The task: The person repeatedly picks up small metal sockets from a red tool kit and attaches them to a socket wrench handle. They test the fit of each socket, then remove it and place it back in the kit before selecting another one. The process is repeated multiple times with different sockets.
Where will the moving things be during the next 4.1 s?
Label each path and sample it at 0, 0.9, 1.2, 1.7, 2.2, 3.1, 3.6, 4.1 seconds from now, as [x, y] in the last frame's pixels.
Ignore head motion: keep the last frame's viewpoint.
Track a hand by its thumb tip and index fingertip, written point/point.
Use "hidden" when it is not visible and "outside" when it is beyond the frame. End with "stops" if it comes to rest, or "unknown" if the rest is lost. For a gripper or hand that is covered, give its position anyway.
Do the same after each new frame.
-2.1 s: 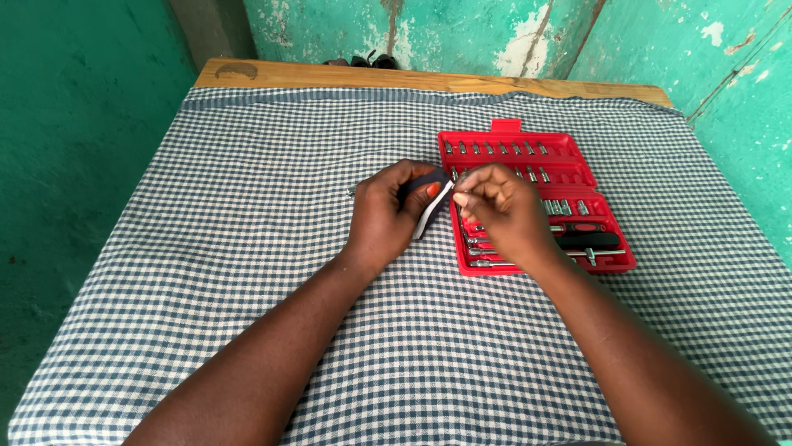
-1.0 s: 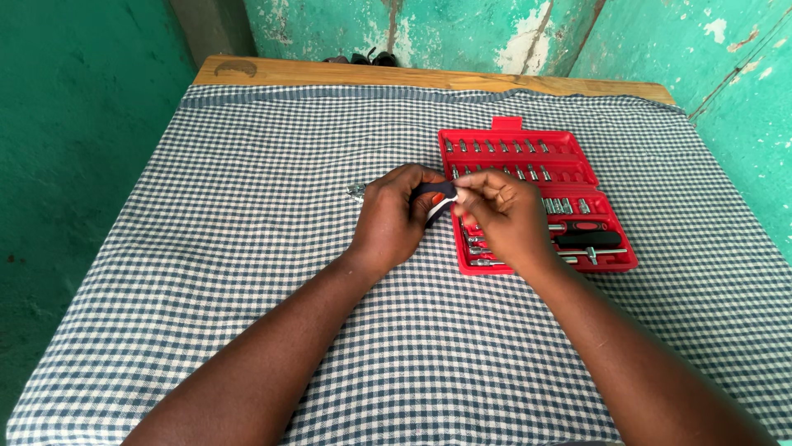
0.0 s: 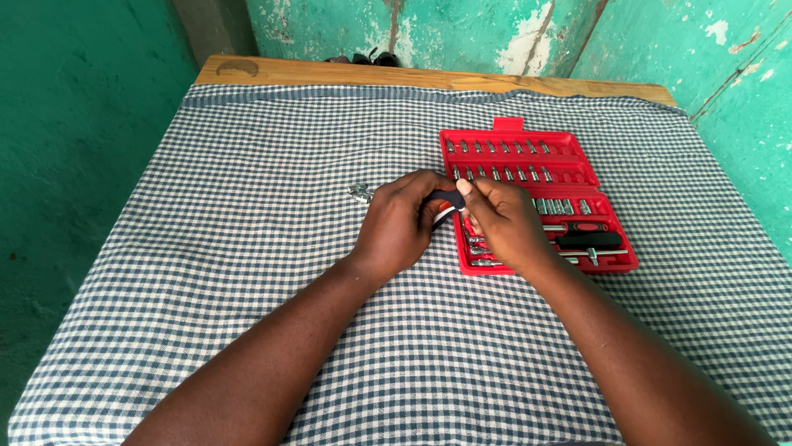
left hand: [443, 203]/[451, 188] [443, 197]/[444, 175] [434, 191]/[433, 168] [446, 202]/[449, 181] [437, 192]/[435, 169] [439, 200]/[442, 179] [437, 198]/[441, 185] [435, 197]/[436, 186]
right hand: [462, 189]/[469, 219] [461, 187]/[462, 205] [462, 199]/[456, 185] [462, 185]/[471, 218] [460, 196]/[457, 185] [462, 194]/[458, 202] [459, 190]/[454, 187] [460, 201]/[455, 187]

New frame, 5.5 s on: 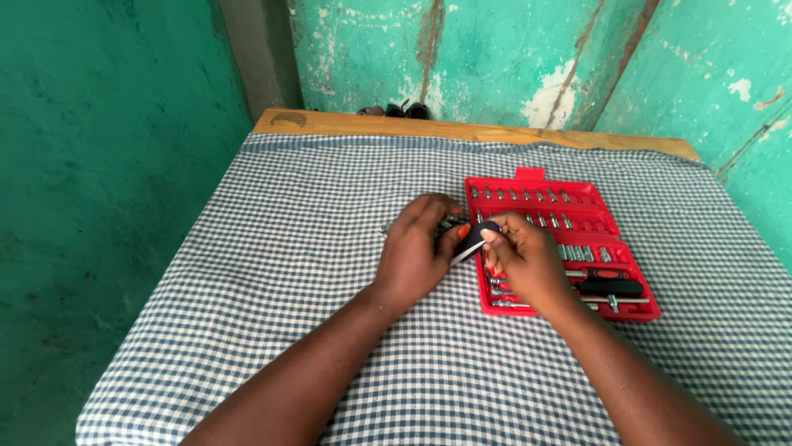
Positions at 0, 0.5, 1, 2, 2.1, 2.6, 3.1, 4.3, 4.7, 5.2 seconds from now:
navy cloth with white edge: [470, 240] [450, 242] [446, 238] [472, 225] [466, 221] [463, 230] [461, 251] [468, 240] [467, 243] [457, 239]
left hand: [459, 227]/[456, 209] [529, 307]/[567, 297] [488, 232]/[510, 205] [458, 217]/[453, 196] [468, 226]/[467, 208] [463, 233]/[462, 226] [465, 230]/[469, 226] [470, 239]/[466, 239] [469, 236]/[464, 238] [460, 226]/[458, 232]
right hand: [486, 235]/[481, 234] [481, 230]/[478, 232] [482, 224]/[481, 229] [494, 226]/[485, 222] [493, 227]/[481, 221] [488, 233]/[485, 226] [488, 239]/[483, 228] [485, 235]/[484, 255] [483, 243]/[479, 231] [491, 229]/[487, 219]

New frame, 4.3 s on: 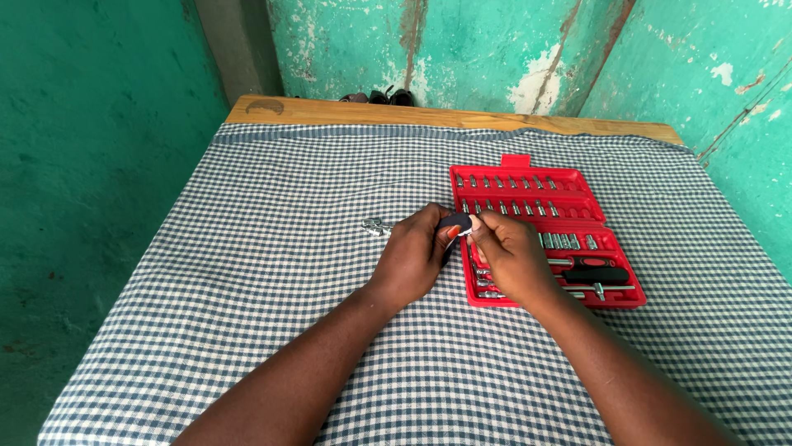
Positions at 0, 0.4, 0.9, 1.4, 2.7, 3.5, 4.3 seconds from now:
left hand: [455, 227]/[451, 227] [454, 224]/[449, 226] [444, 214]/[442, 220] [458, 231]/[456, 219] stops
right hand: [471, 223]/[470, 244] [468, 231]/[464, 219] [477, 216]/[473, 206] [471, 235]/[469, 222] [475, 219]/[479, 243] [475, 220]/[474, 244] [474, 222]/[469, 241]

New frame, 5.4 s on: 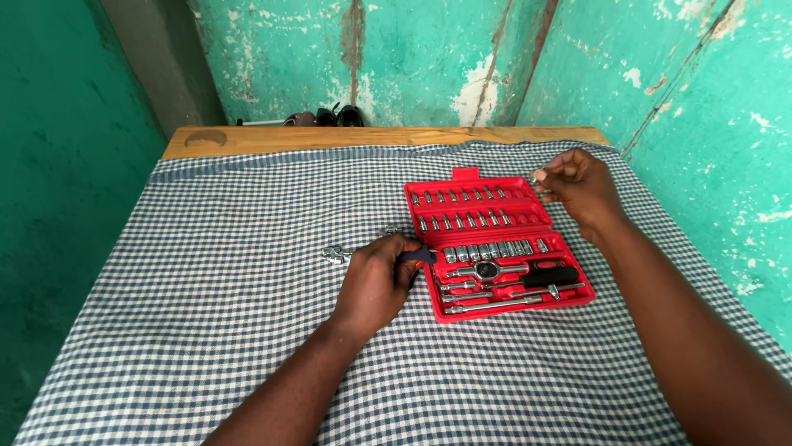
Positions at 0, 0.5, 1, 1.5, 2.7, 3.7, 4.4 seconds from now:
navy cloth with white edge: [416, 256] [414, 255] [411, 252] [302, 214] [360, 235] [405, 248] [402, 251]
small chrome bit socket: [536, 183] [517, 190] [514, 194] stops
small chrome bit socket: [392, 230] [392, 230] [392, 230] [392, 230] [408, 228] [423, 237] [422, 242]
left hand: [416, 263]/[418, 249] [415, 260]/[417, 248] [412, 259]/[414, 246] [291, 198]/[298, 203] [354, 219]/[357, 223] [403, 250]/[401, 239] [399, 251]/[400, 239]
right hand: [537, 173]/[548, 169] [515, 187]/[517, 184] [510, 193]/[523, 173] [512, 189]/[522, 166] [409, 238]/[399, 224] [426, 240]/[423, 238] [427, 245]/[422, 241]

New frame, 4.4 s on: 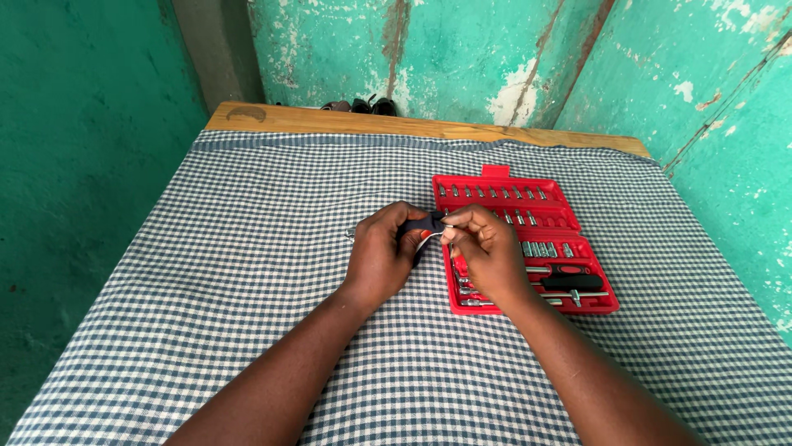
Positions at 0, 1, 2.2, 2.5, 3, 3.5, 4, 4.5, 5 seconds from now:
left hand: [421, 231]/[423, 220] [427, 234]/[427, 224] [427, 230]/[424, 214] [422, 232]/[421, 223] [422, 232]/[424, 222] [432, 234]/[425, 236] [428, 226]/[420, 232] [429, 232]/[423, 233] [414, 216]/[412, 215]

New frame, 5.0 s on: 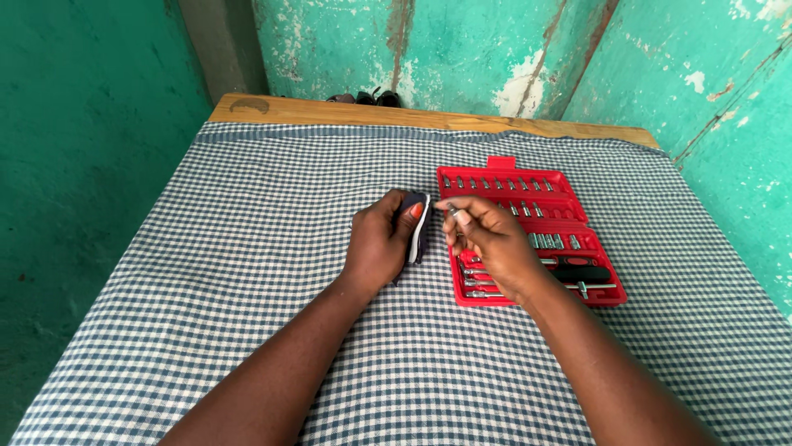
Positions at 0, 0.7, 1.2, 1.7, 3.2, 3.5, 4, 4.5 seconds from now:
navy cloth with white edge: [418, 221] [431, 234] [433, 229] [431, 228] [431, 229] [433, 227] [406, 211] [340, 183]
small chrome bit socket: [453, 212] [452, 218] [452, 219] [451, 219] [528, 165] [556, 203] [552, 212] [548, 215]
left hand: [419, 207]/[416, 207] [434, 223]/[433, 215] [430, 226]/[436, 216] [429, 225]/[433, 213] [427, 225]/[434, 217] [432, 225]/[436, 214] [407, 202]/[409, 193] [339, 167]/[331, 165]
right hand: [456, 216]/[439, 207] [451, 222]/[448, 214] [453, 213]/[452, 238] [452, 226]/[452, 216] [538, 167]/[538, 156] [559, 196]/[564, 193] [549, 209]/[555, 198] [543, 213]/[562, 187]

